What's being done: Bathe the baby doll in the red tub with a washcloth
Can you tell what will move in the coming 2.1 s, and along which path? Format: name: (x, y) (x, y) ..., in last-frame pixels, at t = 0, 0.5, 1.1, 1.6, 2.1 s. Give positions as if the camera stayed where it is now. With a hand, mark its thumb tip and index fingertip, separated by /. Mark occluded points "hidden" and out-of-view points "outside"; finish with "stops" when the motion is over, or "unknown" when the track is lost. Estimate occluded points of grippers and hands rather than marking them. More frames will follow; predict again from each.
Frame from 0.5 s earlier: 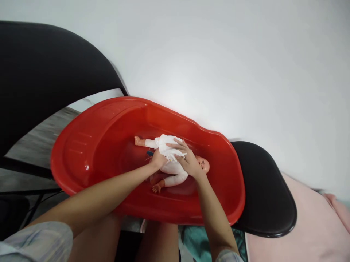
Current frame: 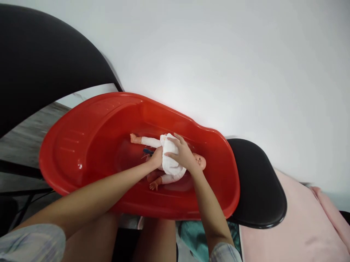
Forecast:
right hand: (165, 153)/(167, 139) (170, 147)/(170, 143) (168, 151)/(171, 138) (173, 153)/(174, 140) (174, 155)/(177, 142)

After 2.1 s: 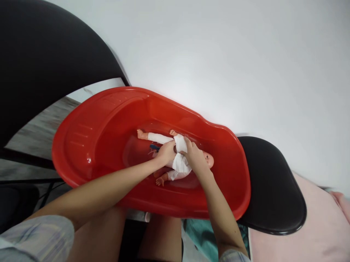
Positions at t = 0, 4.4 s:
white washcloth: (181, 155) (181, 143)
right hand: (181, 151)/(183, 138) (177, 144)/(178, 142)

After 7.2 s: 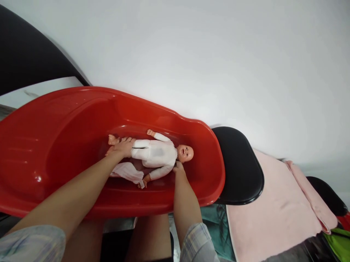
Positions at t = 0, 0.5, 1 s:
baby doll: (155, 153) (157, 152) (178, 158)
left hand: (136, 151)/(137, 141) (131, 153)/(133, 146) (139, 155)/(141, 134)

